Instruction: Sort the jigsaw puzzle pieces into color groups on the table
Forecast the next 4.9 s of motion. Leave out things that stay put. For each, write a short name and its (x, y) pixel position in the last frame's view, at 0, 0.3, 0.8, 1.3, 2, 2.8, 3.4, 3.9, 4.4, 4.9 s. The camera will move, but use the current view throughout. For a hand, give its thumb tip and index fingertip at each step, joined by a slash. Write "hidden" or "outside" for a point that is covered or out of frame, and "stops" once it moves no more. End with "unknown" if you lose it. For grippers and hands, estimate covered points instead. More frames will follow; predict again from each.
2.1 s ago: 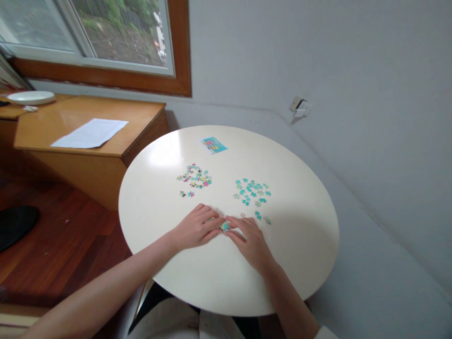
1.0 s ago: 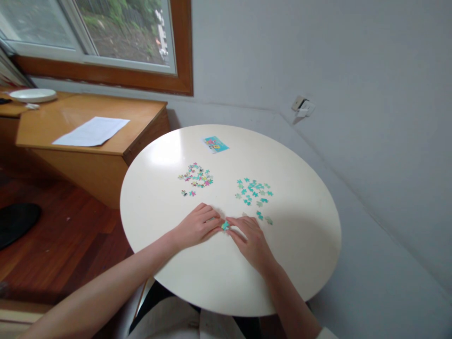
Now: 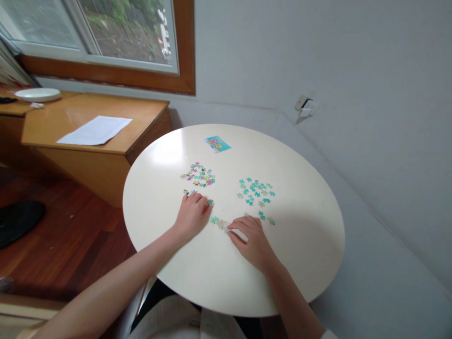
turquoise puzzle piece: (227, 230) (227, 230) (227, 230) (232, 226) (242, 221) (258, 208) (262, 216) (262, 216) (262, 216) hidden
left hand: (211, 205)/(208, 208) (204, 199)/(203, 202) (205, 205)/(211, 205) (219, 226)/(220, 222) (215, 225)/(216, 220) (213, 216)/(213, 215) (214, 216)/(212, 214) (210, 210)/(210, 214) (213, 216)/(211, 212) (211, 218)/(214, 215)
right hand: (231, 231)/(228, 231) (230, 231)/(228, 232) (228, 233)/(226, 226) (234, 226)/(232, 229) (249, 220)/(241, 219) (263, 214)/(258, 205) (272, 215)/(273, 207) (271, 216)/(271, 208) (270, 217)/(272, 207) (249, 219)/(245, 209)

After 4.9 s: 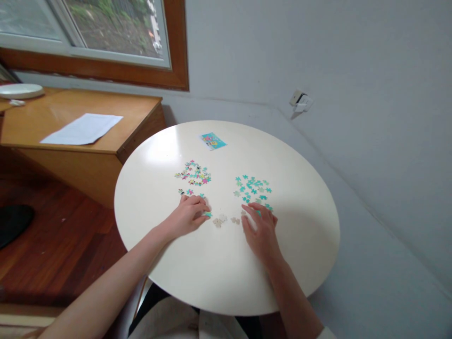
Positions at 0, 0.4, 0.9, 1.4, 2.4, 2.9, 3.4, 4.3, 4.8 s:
turquoise puzzle piece: (223, 218) (222, 219) (224, 217) (239, 211) (277, 204) stops
right hand: (246, 216)/(242, 207) (227, 224)/(222, 218) (229, 219)/(225, 220) (244, 213)/(241, 214) (285, 207)/(279, 206) (276, 206)/(271, 200) (247, 213)/(242, 214) stops

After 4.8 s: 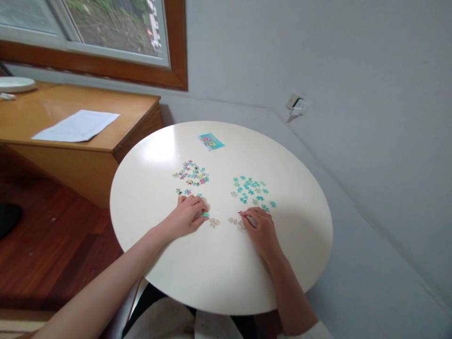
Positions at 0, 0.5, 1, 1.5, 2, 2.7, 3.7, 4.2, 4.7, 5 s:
pink puzzle piece: (241, 214) (241, 213) (241, 213) (224, 206) (203, 190) stops
pale green puzzle piece: (232, 220) (232, 220) (232, 220) hidden hidden (231, 220) (236, 214) (238, 209) (252, 205) (252, 207)
right hand: (244, 214)/(240, 216) (244, 211)/(244, 213) (244, 211)/(244, 213) (226, 206)/(228, 210) (204, 190)/(206, 193) (229, 219)/(229, 217) (246, 208)/(242, 210) (248, 216)/(235, 213) (256, 213)/(249, 207) (246, 216)/(244, 214)

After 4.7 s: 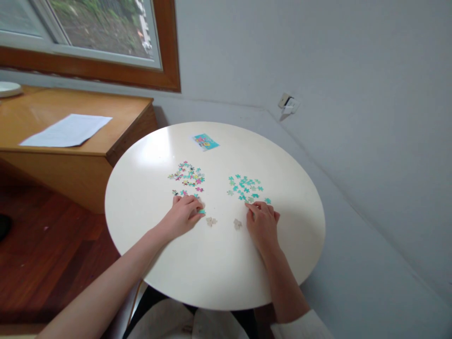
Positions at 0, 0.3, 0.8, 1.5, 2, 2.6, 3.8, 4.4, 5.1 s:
green patterned puzzle piece: (237, 223) (237, 223) (235, 224) (238, 213) (239, 217) (234, 211) hidden hidden hidden
multicolored puzzle piece: (213, 220) (213, 220) (213, 220) (213, 220) (213, 220) (213, 220) (213, 220) (211, 223) (222, 215)
left hand: (203, 214)/(202, 212) (201, 213)/(203, 212) (207, 227)/(211, 220) (208, 225)/(212, 218) (204, 215)/(208, 213) (194, 207)/(201, 209) (188, 202)/(193, 205) (197, 212)/(204, 209) (199, 211)/(202, 211)
right hand: (252, 210)/(245, 205) (242, 213)/(240, 212) (233, 226)/(232, 225) (239, 210)/(238, 215) (248, 216)/(241, 216) (245, 218)/(231, 213) (213, 202)/(207, 204) (211, 225)/(210, 223) (223, 213)/(222, 218)

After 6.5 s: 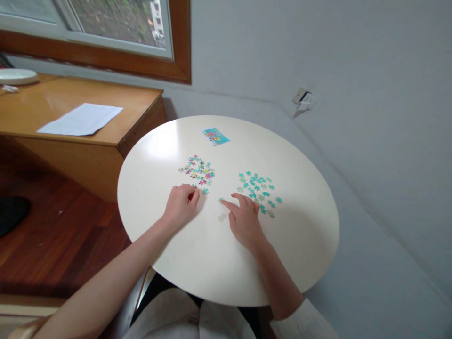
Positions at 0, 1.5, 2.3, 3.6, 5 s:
teal and black puzzle piece: (222, 217) (222, 217) (222, 217) (223, 217) (208, 197)
left hand: (197, 190)/(192, 203) (221, 208)/(217, 206) (201, 193)/(195, 186) (193, 189)/(197, 190) (203, 205)/(207, 203)
right hand: (234, 212)/(220, 203) (253, 208)/(244, 199) (251, 208)/(242, 202) (227, 215)/(226, 219) (242, 204)/(241, 210)

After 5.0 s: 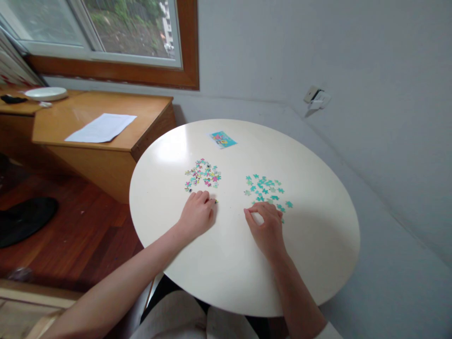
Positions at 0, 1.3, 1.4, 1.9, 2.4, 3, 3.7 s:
light green puzzle piece: hidden (250, 224) (252, 223) (250, 223) (257, 215) (265, 205) hidden
left hand: (210, 208)/(213, 206) (199, 200)/(201, 185) (199, 200)/(201, 186) (199, 200)/(201, 186) (199, 201)/(203, 187) stops
right hand: (248, 208)/(248, 215) (255, 225)/(251, 224) (256, 224)/(252, 226) (258, 222)/(258, 230) (251, 233)/(247, 222) (260, 225)/(267, 207) (248, 198)/(259, 183)

